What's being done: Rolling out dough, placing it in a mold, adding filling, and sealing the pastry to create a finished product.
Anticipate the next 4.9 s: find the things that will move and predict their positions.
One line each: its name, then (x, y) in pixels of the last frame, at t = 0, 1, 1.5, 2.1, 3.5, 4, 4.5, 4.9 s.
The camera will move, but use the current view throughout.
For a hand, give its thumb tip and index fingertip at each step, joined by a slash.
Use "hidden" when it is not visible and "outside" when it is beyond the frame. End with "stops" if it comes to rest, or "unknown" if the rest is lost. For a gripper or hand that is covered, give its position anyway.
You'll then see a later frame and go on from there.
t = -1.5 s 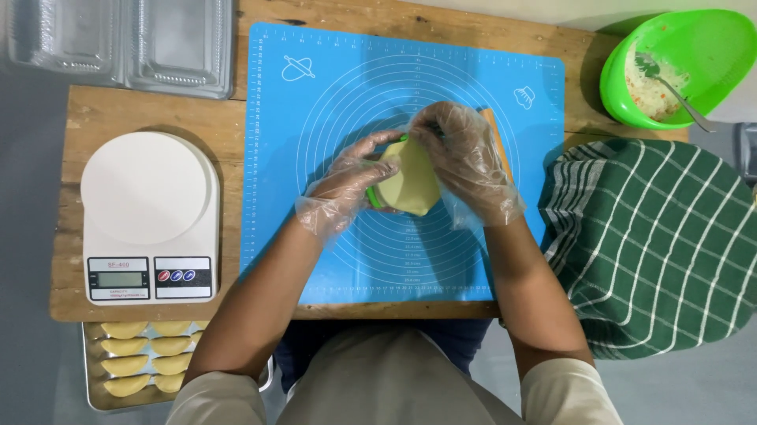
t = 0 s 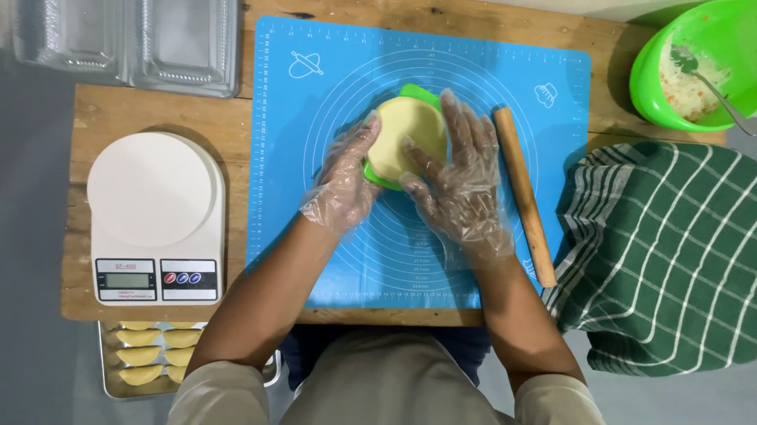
right hand: (404, 191)/(406, 149) (392, 189)/(383, 135) (406, 181)/(406, 144) (409, 176)/(410, 143) (409, 176)/(409, 140) (387, 185)/(383, 133) (395, 185)/(394, 135) (407, 182)/(405, 149)

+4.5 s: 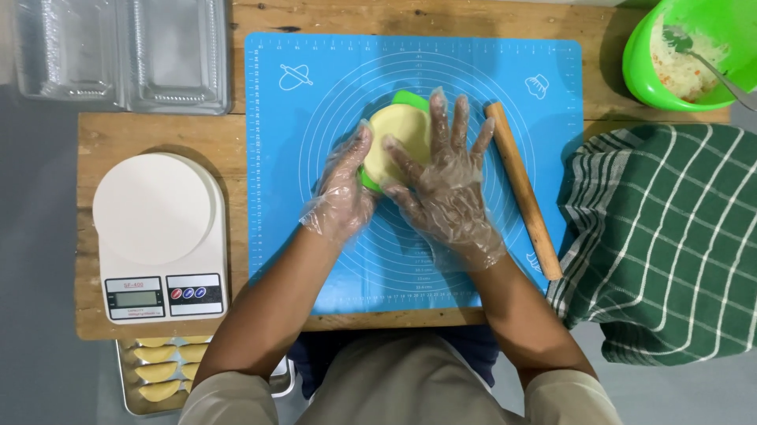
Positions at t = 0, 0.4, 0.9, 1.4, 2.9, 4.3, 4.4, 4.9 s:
green dumpling mold: (395, 142) (395, 141) (390, 141) (396, 144) (483, 132) (510, 126) (513, 126) (641, 71)
round dough wrapper: (397, 143) (397, 142) (390, 141) (396, 143) (484, 132) (512, 125) (514, 125) (646, 69)
metal spoon: (707, 67) (707, 67) (707, 67) (707, 67) (740, 57) outside outside outside
left hand: (367, 122)/(376, 123) (360, 114)/(378, 114) (349, 124)/(370, 112) (352, 117)/(380, 105) (451, 96)/(463, 99) (483, 90)/(485, 87) (486, 86)/(490, 84) (633, 17)/(635, 33)
right hand: (385, 187)/(379, 139) (397, 184)/(393, 151) (419, 189)/(420, 144) outside (672, 40)/(692, 76) (705, 12)/outside (709, 9)/outside outside

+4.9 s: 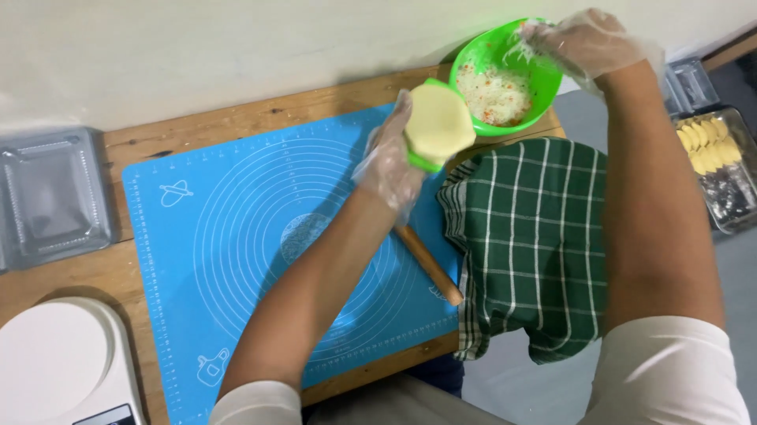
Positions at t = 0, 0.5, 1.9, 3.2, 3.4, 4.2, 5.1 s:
green dumpling mold: (435, 125) (469, 112) (452, 116) (441, 119) (440, 119) (405, 126) (260, 263)
round dough wrapper: (438, 123) (473, 107) (453, 115) (442, 118) (440, 118) (406, 124) (262, 262)
metal spoon: (556, 38) (547, 69) (550, 87) (543, 91) (526, 98) (516, 93) (497, 119)
portion of shredded filling: (520, 50) (488, 95) (454, 116) (445, 120) (440, 121) (407, 128) (267, 265)
left hand: (403, 93)/(424, 97) (440, 73)/(460, 81) (421, 83)/(442, 91) (406, 92)/(413, 107) (405, 91)/(428, 89) (362, 104)/(391, 99) (205, 267)/(242, 244)
right hand: (521, 28)/(561, 64) (473, 70)/(533, 91) (507, 81)/(523, 120) (471, 84)/(511, 121) (482, 92)/(507, 127) (516, 89)/(525, 90) (292, 293)/(287, 254)

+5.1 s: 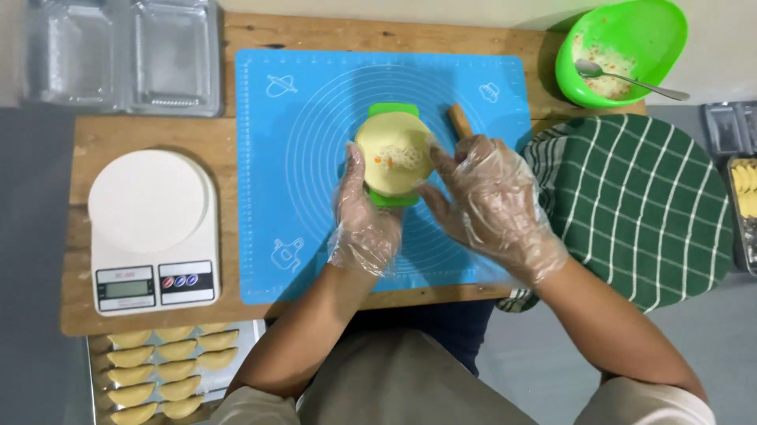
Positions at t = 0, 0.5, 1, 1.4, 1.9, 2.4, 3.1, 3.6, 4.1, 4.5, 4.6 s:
green dumpling mold: (393, 155) (376, 182) (376, 192) (373, 194) (371, 197) (369, 195) (367, 201) (370, 197) (373, 187) (365, 167) (365, 155)
round dough wrapper: (394, 155) (378, 181) (377, 192) (374, 194) (372, 197) (371, 195) (369, 200) (372, 197) (375, 188) (363, 166) (363, 154)
portion of shredded filling: (397, 158) (380, 186) (376, 196) (373, 198) (374, 201) (371, 199) (369, 206) (373, 203) (377, 193) hidden hidden
left hand: (351, 142)/(377, 136) (335, 165)/(355, 167) (336, 180)/(343, 179) (333, 180)/(346, 182) (332, 184)/(353, 183) (328, 186)/(350, 180) (321, 187)/(347, 181) (319, 184)/(356, 178) (331, 173)/(359, 167) (313, 155)/(341, 138) (313, 145)/(342, 127)
right hand: (420, 185)/(432, 145) (402, 210)/(404, 186) (403, 209)/(403, 189) (387, 232)/(386, 224) (400, 216)/(385, 197) (403, 223)/(393, 210) (423, 185)/(414, 167) (381, 147)/(378, 142) (389, 145)/(386, 135) (382, 158)/(380, 146) (382, 159)/(380, 143)

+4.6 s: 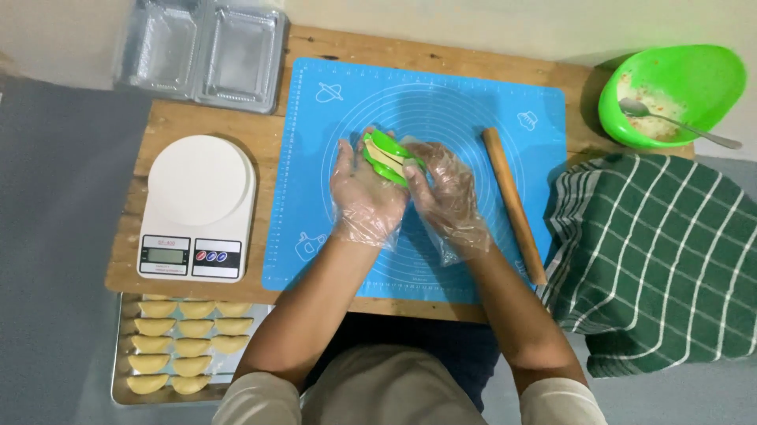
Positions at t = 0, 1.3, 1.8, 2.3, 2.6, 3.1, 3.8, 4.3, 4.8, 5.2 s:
green dumpling mold: (389, 158) (433, 156) (418, 173) (416, 175) (414, 175) (413, 172) (411, 172) (412, 175) (408, 167) (406, 166)
round dough wrapper: (387, 157) (430, 153) hidden hidden hidden hidden hidden hidden hidden hidden
left hand: (342, 143)/(372, 129) (441, 157)/(427, 140) (401, 145)/(404, 144) (407, 149)/(401, 167) (400, 146)/(397, 169) (398, 142)/(394, 164) (398, 142)/(392, 166) (407, 141)/(401, 162) (391, 133)/(393, 144) (391, 138)/(394, 164)
right hand: (404, 163)/(404, 147) (472, 134)/(462, 143) (422, 146)/(432, 162) (420, 129)/(428, 140) (412, 142)/(423, 160) (427, 140)/(428, 161) (421, 143)/(431, 151) (425, 140)/(427, 148) (424, 128)/(428, 159) (421, 150)/(420, 161)

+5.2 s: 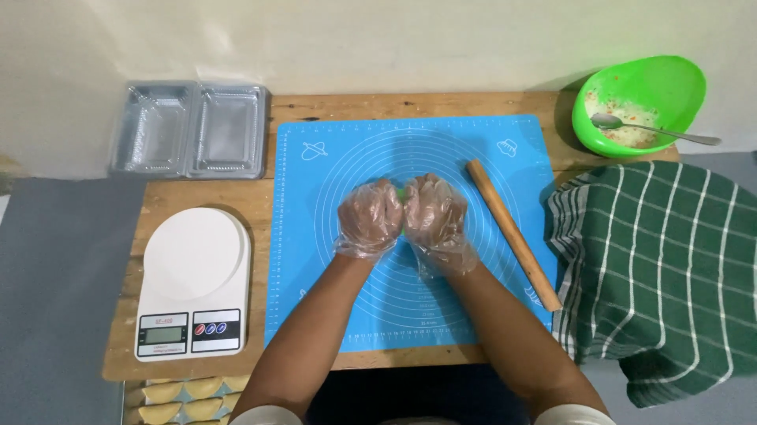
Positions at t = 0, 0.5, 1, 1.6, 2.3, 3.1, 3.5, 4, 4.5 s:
green dumpling mold: (401, 204) (400, 207) (409, 210) (403, 211) (405, 209) (409, 199) (427, 179) (421, 187) (416, 186)
round dough wrapper: hidden hidden hidden hidden hidden (409, 183) (421, 171) hidden hidden
left hand: (382, 180)/(388, 205) (385, 182)/(384, 208) (382, 182)/(387, 192) (373, 186)/(378, 191) (386, 184)/(390, 196) (400, 183)/(400, 164) (445, 198)/(420, 165) (420, 196)/(410, 164) (421, 190)/(414, 161)
right hand: (413, 187)/(414, 198) (403, 178)/(416, 204) (400, 190)/(415, 214) (413, 180)/(419, 203) (395, 183)/(413, 207) (428, 171)/(438, 174) (456, 158)/(437, 169) (420, 182)/(429, 167) (430, 176)/(436, 164)

